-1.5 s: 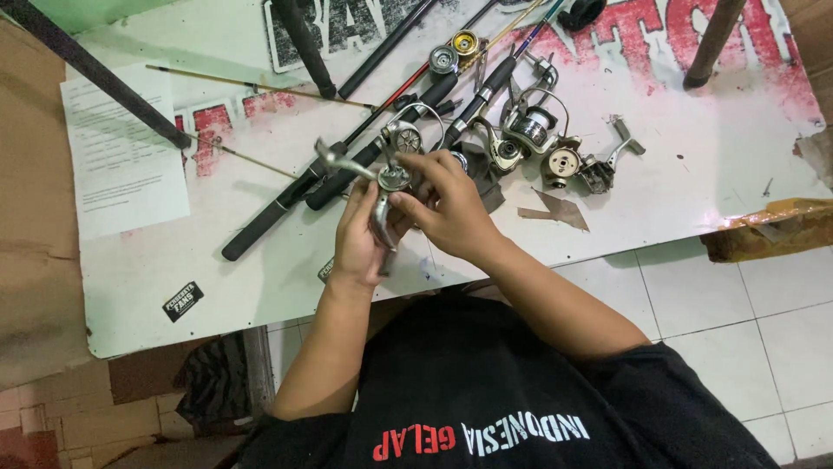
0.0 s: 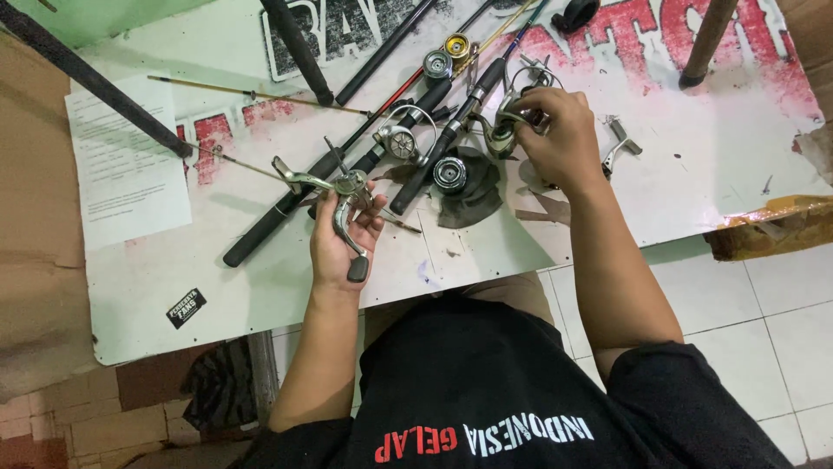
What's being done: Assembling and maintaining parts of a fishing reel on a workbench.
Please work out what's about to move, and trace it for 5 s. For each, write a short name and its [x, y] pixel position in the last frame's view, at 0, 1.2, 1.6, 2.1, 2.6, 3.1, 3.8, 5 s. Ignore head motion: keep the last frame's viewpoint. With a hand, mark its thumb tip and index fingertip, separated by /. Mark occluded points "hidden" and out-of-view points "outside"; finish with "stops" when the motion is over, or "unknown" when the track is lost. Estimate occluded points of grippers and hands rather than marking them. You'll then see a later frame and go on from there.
silver reel body with crank handle: [346, 190] [350, 188] [350, 176] [358, 171] [366, 169] [368, 167] [368, 144] [354, 151]
thin metal screwdriver: hidden hidden hidden hidden hidden outside [493, 94] [452, 171]
spinning reel with chrome spool and bail: [523, 120] [499, 132] [512, 135] stops
left hand: [330, 190]/[337, 185] [334, 188]/[340, 181] [331, 178]/[338, 171] [338, 174]/[344, 165] [346, 176]/[361, 166] [347, 174]/[362, 160] [335, 144]/[392, 145] [315, 144]/[364, 134]
right hand: [520, 129]/[513, 110] [503, 147]/[503, 136] [491, 81]/[486, 67] [477, 54]/[470, 45] [469, 49]/[474, 57] [492, 3]/outside [526, 119]/[537, 115] [478, 202]/[472, 175]

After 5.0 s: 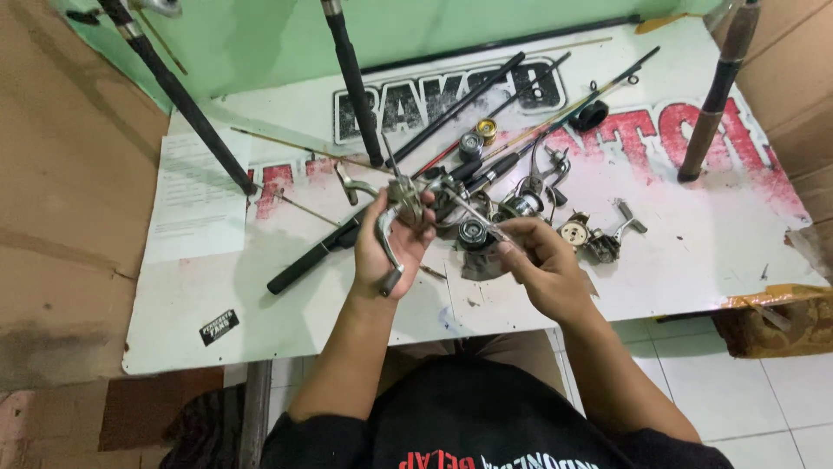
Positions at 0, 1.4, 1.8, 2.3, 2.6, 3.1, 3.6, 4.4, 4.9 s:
silver reel body with crank handle: [405, 198] [454, 226] [448, 225] [416, 221] [438, 227] [434, 239] [436, 228] [414, 211] [409, 208]
thin metal screwdriver: [482, 220] [498, 195] [482, 203] [501, 201] [497, 197] [502, 199] [506, 197] [480, 204] [460, 228]
left hand: [377, 188]/[414, 186] [443, 229]/[457, 201] [442, 226]/[465, 216] [390, 211]/[428, 240] [422, 220]/[453, 222] [418, 225]/[455, 224] [411, 217]/[426, 221] [381, 208]/[407, 189] [383, 212]/[400, 182]
right hand: [501, 247]/[497, 226] [478, 222]/[477, 221] [471, 225]/[462, 220] [508, 230]/[493, 208] [486, 224]/[484, 201] [491, 219]/[487, 212] [495, 215]/[490, 204] [495, 232]/[485, 203] [479, 248]/[467, 229]

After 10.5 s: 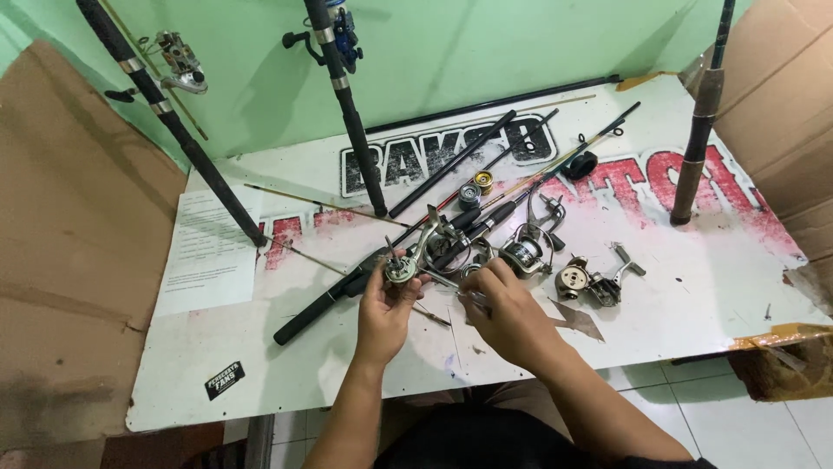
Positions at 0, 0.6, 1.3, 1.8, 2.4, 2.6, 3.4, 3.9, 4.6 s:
silver reel body with crank handle: [402, 266] [394, 261] [387, 254] [389, 257] stops
left hand: [415, 282]/[402, 251] [401, 274]/[389, 246] [392, 268]/[380, 234] [401, 273]/[383, 238] [418, 279]/[394, 246] [418, 279]/[394, 246] [421, 280]/[397, 247] [421, 283]/[396, 250] [414, 280]/[389, 248]

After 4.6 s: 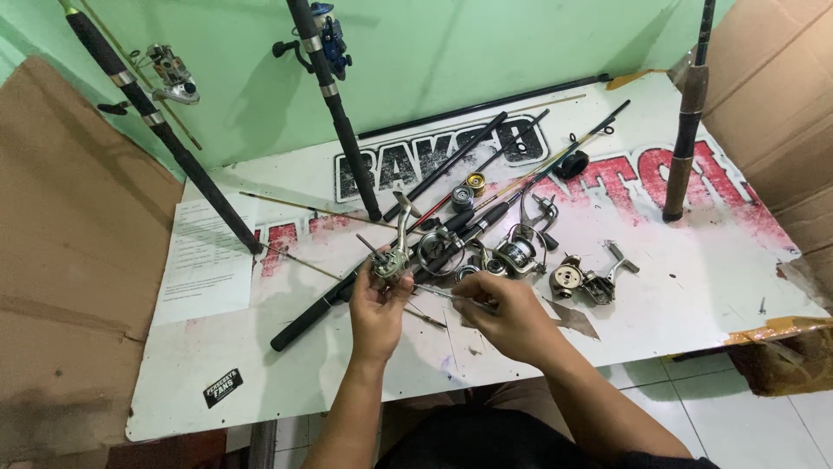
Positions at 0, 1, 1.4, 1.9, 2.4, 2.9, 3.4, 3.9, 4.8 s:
silver reel body with crank handle: [391, 262] [401, 252] [403, 251] [405, 254] [410, 254] [408, 256] [401, 257] [395, 258] [392, 262]
thin metal screwdriver: [450, 296] [445, 282] [451, 279] [448, 282] [451, 283] [453, 284] [449, 286] [445, 285] [452, 272]
left hand: [410, 282]/[385, 252] [420, 270]/[396, 242] [421, 270]/[397, 244] [424, 272]/[399, 246] [427, 274]/[401, 246] [427, 273]/[400, 247] [419, 273]/[396, 251] [416, 278]/[388, 244] [401, 275]/[387, 244]
right hand: [465, 314]/[453, 294] [464, 287]/[459, 280] [458, 290]/[460, 273] [469, 288]/[466, 272] [473, 283]/[472, 275] [474, 278]/[476, 270] [461, 286]/[468, 273] [457, 290]/[462, 268] [461, 282]/[467, 272]

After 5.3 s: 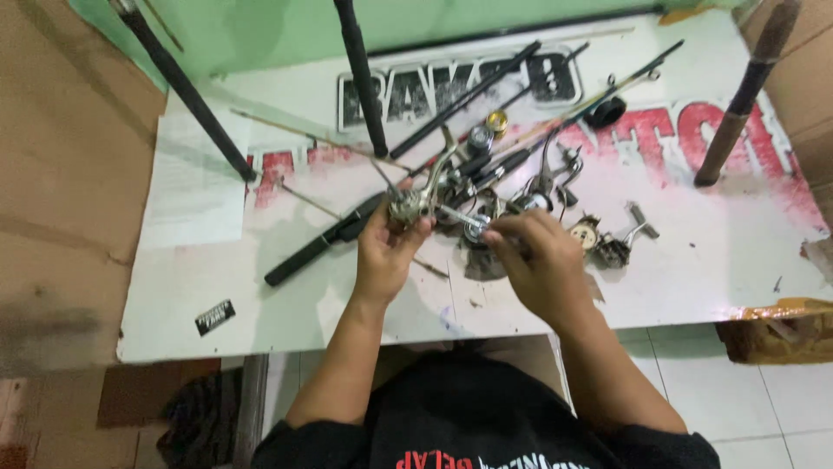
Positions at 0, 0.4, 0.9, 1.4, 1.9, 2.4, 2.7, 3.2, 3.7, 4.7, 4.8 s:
silver reel body with crank handle: [411, 205] [418, 209] [422, 212] [424, 214] [421, 211] [416, 219] [415, 217] [415, 188] [420, 158] [410, 182] [411, 187]
thin metal screwdriver: [469, 220] [476, 229] [473, 228] [477, 230] [487, 231] [500, 225] [498, 224] [482, 187] [486, 155] [479, 225] [474, 232]
left hand: [428, 225]/[409, 186] [434, 231]/[416, 193] [440, 236]/[424, 197] [444, 240]/[426, 201] [434, 233]/[415, 199] [431, 240]/[412, 203] [430, 237]/[410, 200] [431, 207]/[414, 173] [435, 178]/[419, 149] [407, 198]/[401, 166] [410, 201]/[401, 167]
right hand: [485, 235]/[489, 226] [487, 247]/[492, 229] [491, 248]/[491, 232] [490, 244]/[493, 237] [494, 247]/[495, 226] [515, 255]/[512, 225] [514, 257]/[511, 224] [501, 225]/[497, 194] [498, 193]/[499, 160] [498, 251]/[498, 229] [493, 254]/[492, 237]

